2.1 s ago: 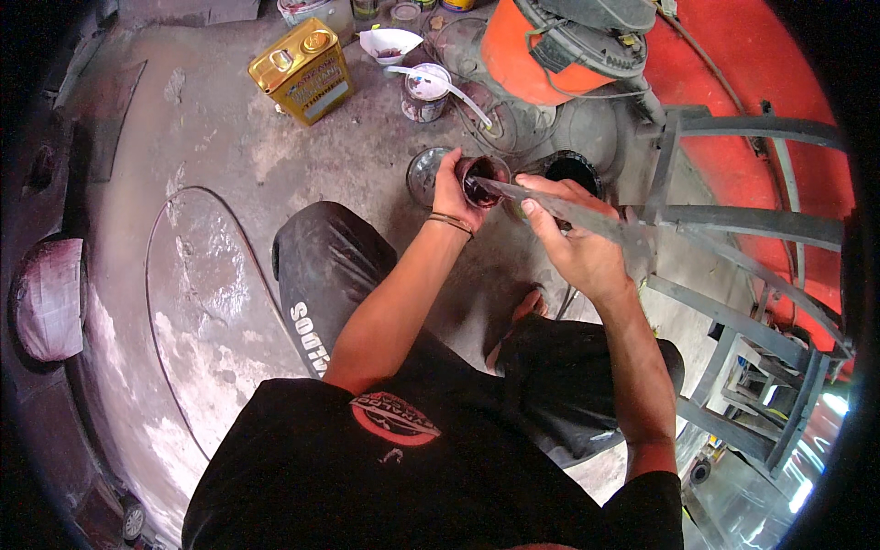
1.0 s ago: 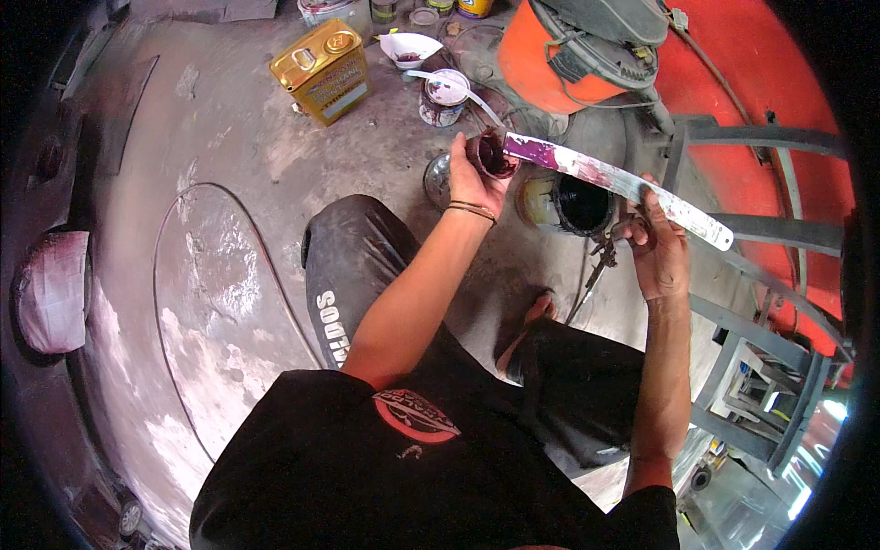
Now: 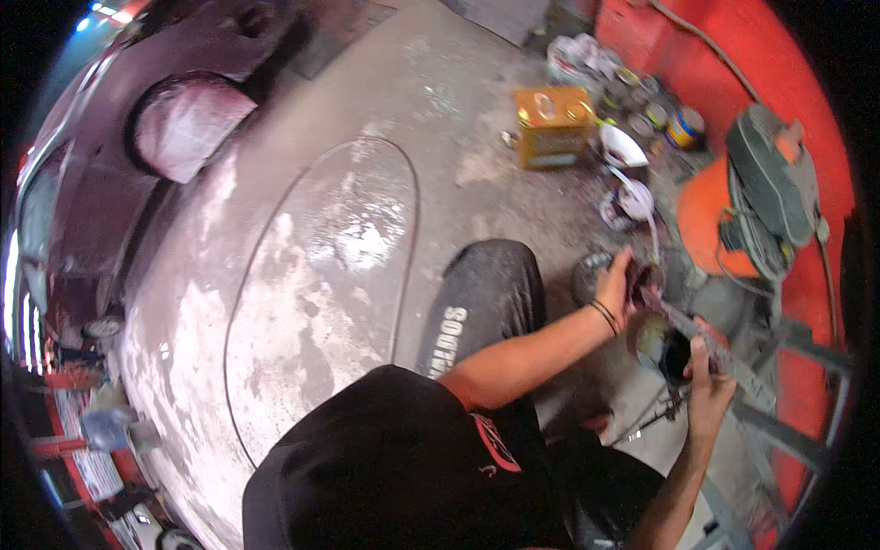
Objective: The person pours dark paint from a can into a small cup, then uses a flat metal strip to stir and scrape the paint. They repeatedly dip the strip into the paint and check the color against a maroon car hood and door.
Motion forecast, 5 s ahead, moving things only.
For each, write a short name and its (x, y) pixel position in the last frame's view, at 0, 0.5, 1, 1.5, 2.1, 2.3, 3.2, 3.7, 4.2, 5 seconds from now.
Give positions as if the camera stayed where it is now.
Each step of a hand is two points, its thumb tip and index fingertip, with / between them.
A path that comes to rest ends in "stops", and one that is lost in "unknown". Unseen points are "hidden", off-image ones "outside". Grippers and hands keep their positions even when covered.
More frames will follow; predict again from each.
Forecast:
small clear plastic paint cup: (642, 286) (638, 291) (635, 289) (629, 286) (627, 286) (631, 287) (635, 302) (643, 315) (647, 325) (642, 311)
flat metal stirring strip: (712, 346) (697, 335) (696, 341) (685, 345) (693, 352) (695, 354) (693, 365) (699, 378) (695, 393) (697, 375)
left hand: (628, 249)/(646, 267) (621, 255)/(639, 274) (621, 254)/(638, 272) (618, 250)/(634, 268) (620, 251)/(636, 268) (621, 251)/(638, 268) (628, 267)/(643, 283) (639, 280)/(653, 297) (642, 289)/(656, 307) (635, 277)/(651, 294)
right hand: (700, 343)/(698, 332) (684, 324)/(682, 307) (679, 333)/(677, 311) (673, 335)/(672, 316) (676, 338)/(677, 317) (680, 335)/(681, 316) (680, 351)/(683, 333) (682, 362)/(686, 346) (679, 374)/(686, 359) (682, 360)/(684, 344)

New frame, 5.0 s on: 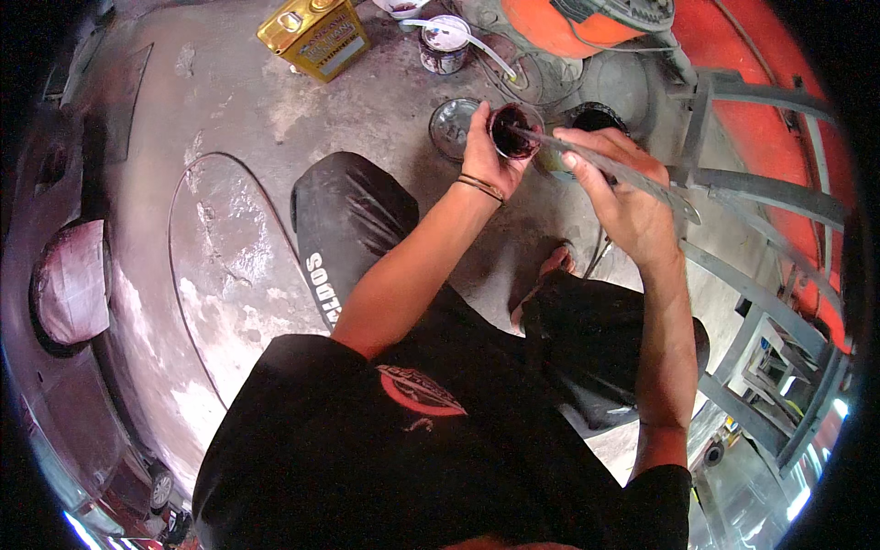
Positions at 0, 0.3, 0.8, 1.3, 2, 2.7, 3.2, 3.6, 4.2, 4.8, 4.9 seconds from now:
small clear plastic paint cup: (516, 131) (513, 127) (512, 120) (512, 117) (531, 100) (467, 75) (466, 74) (472, 77) (481, 86) (488, 121) (497, 125)
flat metal stirring strip: (609, 166) (606, 170) (618, 159) (606, 152) (658, 146) (626, 76) (618, 72) (614, 90) (614, 117) (604, 158) (607, 159)
left hand: (484, 104)/(514, 109) (477, 97)/(508, 102) (474, 91)/(506, 96) (472, 89)/(505, 93) (487, 72)/(521, 74) (413, 60)/(450, 52) (410, 56)/(446, 46) (415, 57)/(454, 47) (436, 65)/(469, 63) (460, 90)/(484, 100) (467, 91)/(490, 101)
right hand: (577, 159)/(568, 140) (574, 165)/(564, 141) (575, 147)/(568, 125) (574, 143)/(571, 128) (694, 178)/(681, 170) (680, 112)/(663, 111) (677, 104)/(659, 102) (667, 111)/(648, 113) (625, 130)/(617, 123) (558, 158)/(568, 137) (559, 154)/(567, 128)

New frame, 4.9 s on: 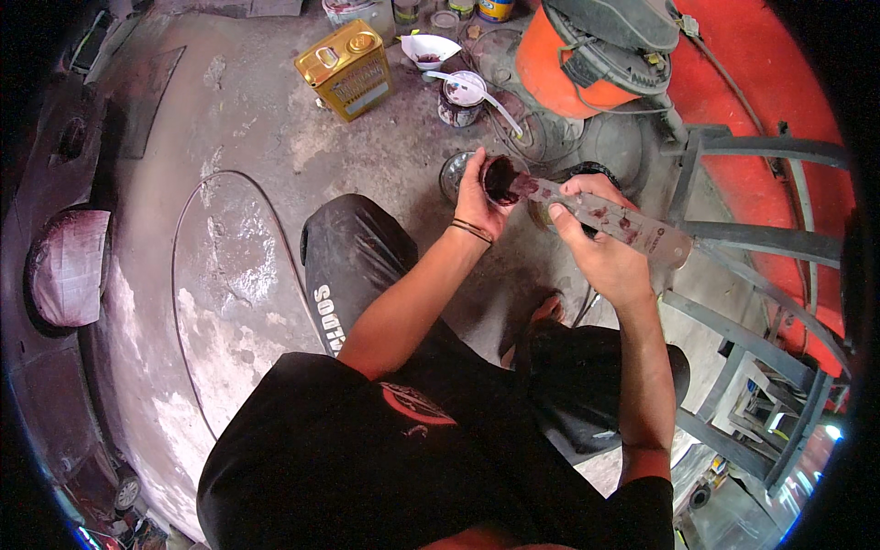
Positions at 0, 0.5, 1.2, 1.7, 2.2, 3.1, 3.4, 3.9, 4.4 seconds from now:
small clear plastic paint cup: (503, 180) (517, 187) (523, 187) (521, 181) (510, 166) (496, 145) (495, 147) (508, 177) (514, 179)
flat metal stirring strip: (600, 214) (588, 238) (599, 235) (601, 224) (625, 204) (645, 158) (631, 166) (591, 214) (566, 238)
left hand: (480, 147)/(499, 157) (494, 153)/(514, 167) (498, 153)/(520, 167) (493, 148)/(519, 160) (480, 138)/(507, 143) (456, 123)/(487, 122) (457, 123)/(488, 123) (476, 145)/(502, 156) (485, 147)/(510, 159)
right hand: (559, 210)/(567, 187) (560, 229)/(550, 207) (567, 223)/(562, 202) (574, 214)/(568, 193) (634, 213)/(625, 200) (698, 204)/(677, 191) (673, 191)/(655, 186) (563, 209)/(557, 192) (546, 233)/(544, 209)

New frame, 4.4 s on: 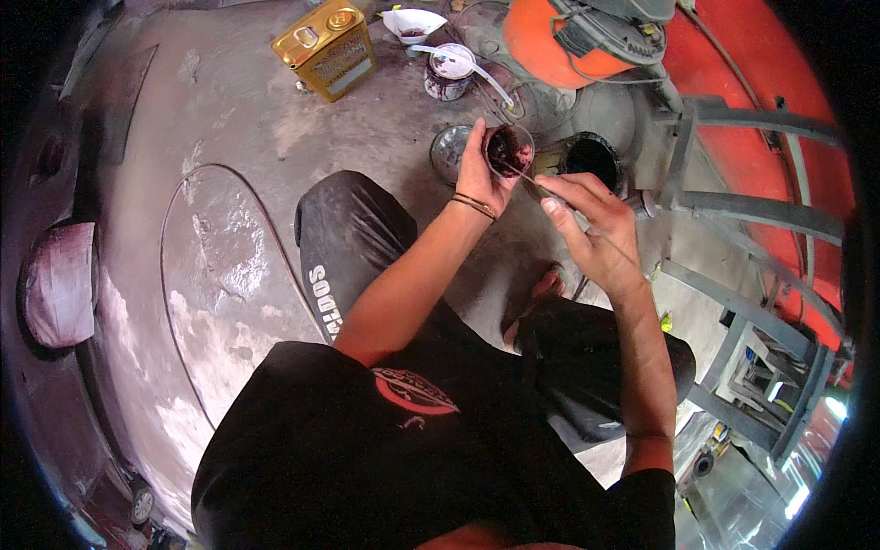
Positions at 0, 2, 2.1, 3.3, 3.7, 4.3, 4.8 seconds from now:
small clear plastic paint cup: (509, 150) (495, 118) (496, 118) (539, 200) (533, 201) (523, 161) (510, 159)
flat metal stirring strip: (571, 209) (613, 167) (613, 167) (618, 223) (608, 228) (572, 255) (567, 222)
left hand: (478, 118)/(504, 130) (456, 90)/(487, 89) (456, 90)/(488, 89) (521, 161)/(542, 177) (517, 166)/(537, 180) (500, 131)/(524, 143) (491, 121)/(507, 135)
right hand: (550, 204)/(547, 180) (652, 189)/(638, 168) (652, 189)/(638, 168) (595, 221)/(598, 202) (581, 227)/(585, 208) (565, 256)/(557, 226) (585, 251)/(576, 235)

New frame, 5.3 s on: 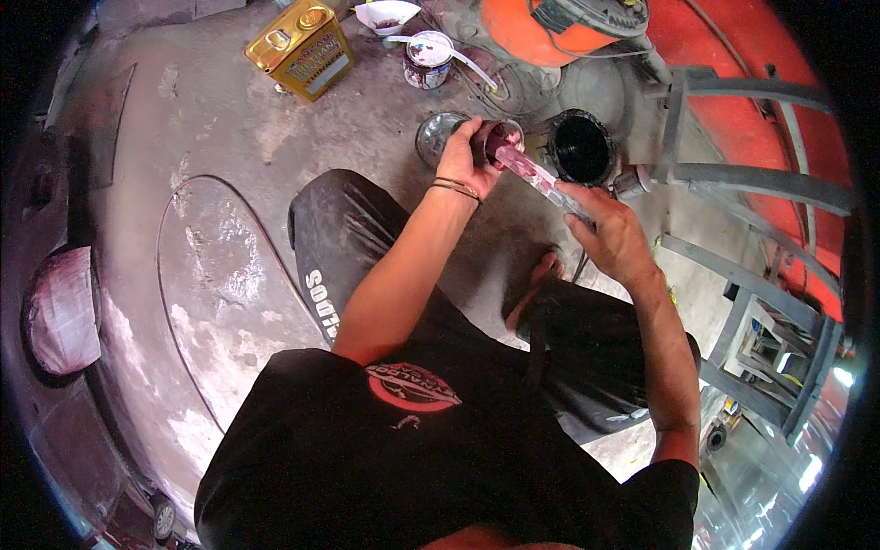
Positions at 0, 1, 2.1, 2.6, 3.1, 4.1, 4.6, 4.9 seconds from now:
small clear plastic paint cup: (499, 144) (487, 130) (486, 126) (488, 125) (502, 108) (469, 144) (492, 145) (524, 140)
flat metal stirring strip: (561, 197) (571, 184) (573, 192) (601, 149) (574, 168) (576, 148) (598, 161) (631, 201)
left hand: (473, 117)/(494, 123) (463, 106)/(478, 111) (461, 105)/(476, 107) (461, 96)/(476, 102) (458, 73)/(483, 82) (441, 112)/(465, 120) (467, 115)/(490, 122) (504, 109)/(521, 119)
right hand: (574, 221)/(566, 186) (606, 222)/(597, 192) (606, 215)/(599, 209) (645, 218)/(641, 182) (600, 244)/(606, 214) (583, 155)/(587, 155) (620, 174)/(624, 170) (653, 220)/(650, 225)

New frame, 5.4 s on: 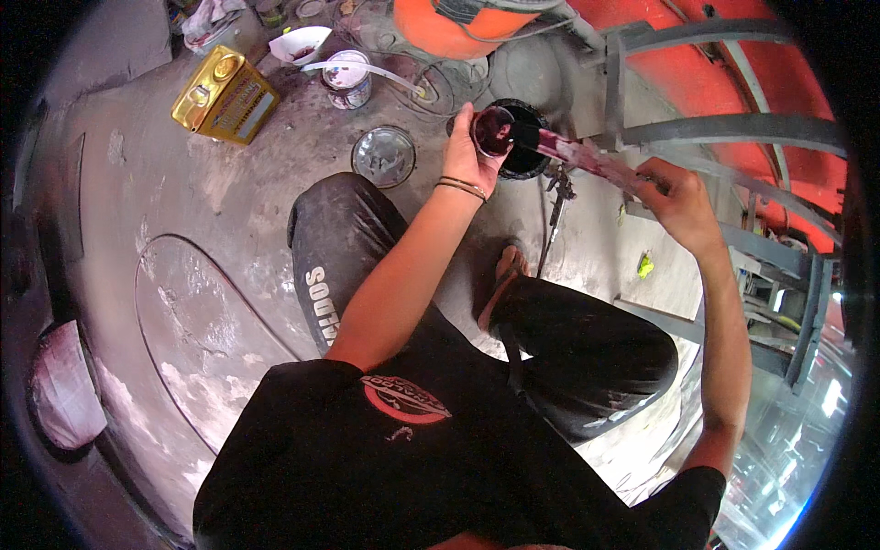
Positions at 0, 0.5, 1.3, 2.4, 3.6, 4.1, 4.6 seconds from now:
small clear plastic paint cup: (492, 132) (444, 123) (426, 154) (379, 168) (377, 161) (381, 198) (441, 522)
flat metal stirring strip: (598, 164) (486, 124) (462, 114) (481, 149) (450, 145) (422, 144) hidden
left hand: (464, 105)/(485, 108) (409, 102)/(426, 103) (394, 135)/(414, 135) (347, 155)/(367, 152) (337, 154)/(356, 151) (343, 191)/(365, 185) (335, 523)/(383, 496)
right hand: (645, 183)/(641, 175) (537, 126)/(526, 111) (437, 134)/(433, 124) (459, 155)/(444, 138) (447, 152)/(433, 136) (434, 140)/(425, 128) unknown

